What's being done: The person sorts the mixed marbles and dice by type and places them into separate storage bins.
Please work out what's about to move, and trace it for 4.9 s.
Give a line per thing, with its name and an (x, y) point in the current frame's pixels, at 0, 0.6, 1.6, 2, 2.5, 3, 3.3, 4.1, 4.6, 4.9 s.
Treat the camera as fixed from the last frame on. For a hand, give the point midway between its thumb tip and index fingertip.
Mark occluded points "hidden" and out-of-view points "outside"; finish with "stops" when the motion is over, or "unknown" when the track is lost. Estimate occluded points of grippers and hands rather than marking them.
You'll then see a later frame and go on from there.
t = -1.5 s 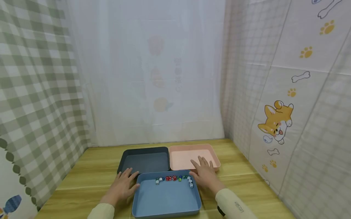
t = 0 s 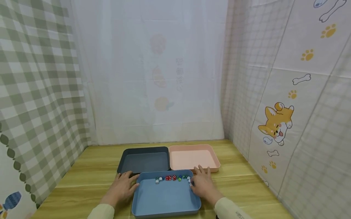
white die: (191, 184) (189, 185) (195, 159) (195, 160) (192, 157) (181, 160) stops
right hand: (194, 188) (193, 188) (198, 161) (198, 162) (196, 159) (198, 160) (198, 162) (196, 167) (193, 178) (193, 182)

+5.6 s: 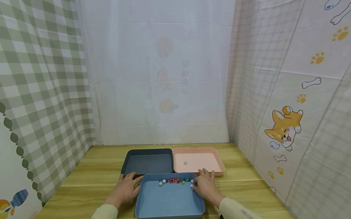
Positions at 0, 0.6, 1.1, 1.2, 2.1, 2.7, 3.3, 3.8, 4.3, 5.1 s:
white die: (192, 186) (191, 183) (191, 174) (193, 172) (197, 163) (197, 164) (190, 166) stops
right hand: (196, 189) (195, 186) (196, 177) (197, 174) (202, 165) (201, 165) (200, 162) (203, 163) (203, 164) (197, 172)

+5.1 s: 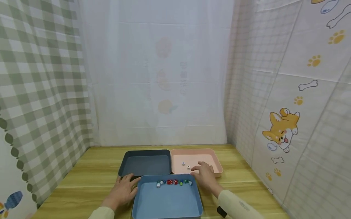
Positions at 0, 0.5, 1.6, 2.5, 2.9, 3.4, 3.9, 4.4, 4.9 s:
white die: (190, 182) (190, 182) (189, 182) (196, 166) (198, 167) (196, 168) stops
right hand: (195, 174) (193, 184) (192, 185) (200, 167) (202, 169) (199, 165) (201, 163) (200, 165) (196, 171)

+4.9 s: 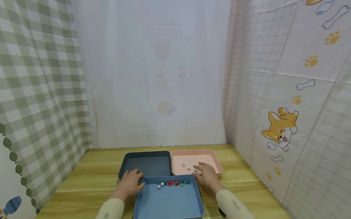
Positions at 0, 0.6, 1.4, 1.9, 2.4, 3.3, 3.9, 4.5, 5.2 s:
dark green marble: (159, 184) (159, 184) (159, 184) (159, 184) (159, 184) (157, 184) (154, 177) (147, 162) (144, 160)
left hand: (147, 182) (156, 183) (158, 187) (159, 187) (159, 188) (159, 189) (156, 181) (148, 164) (145, 162)
right hand: (197, 172) (197, 180) stops

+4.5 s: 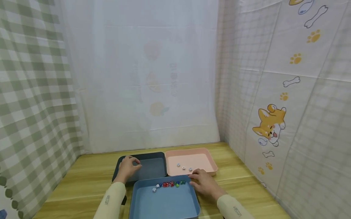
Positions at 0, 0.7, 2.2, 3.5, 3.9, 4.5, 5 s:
dark green marble: (141, 164) (139, 163) (125, 163) stops
light green marble: (177, 185) (177, 185) (177, 185) (177, 185) (177, 186) (176, 183) (171, 178)
left hand: (143, 167) (139, 165) (173, 168) (180, 190) (180, 190) (178, 187) (174, 181)

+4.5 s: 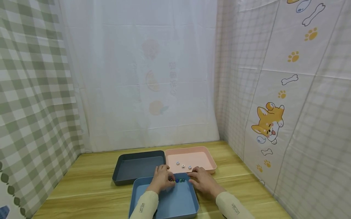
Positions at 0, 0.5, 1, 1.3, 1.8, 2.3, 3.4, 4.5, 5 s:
light green marble: (175, 181) (171, 176) (163, 167) (155, 161) (145, 155) (139, 157) (128, 165) stops
left hand: (177, 185) (173, 179) (165, 170) (157, 164) (146, 157) (139, 160) (137, 161) (161, 170) (163, 181)

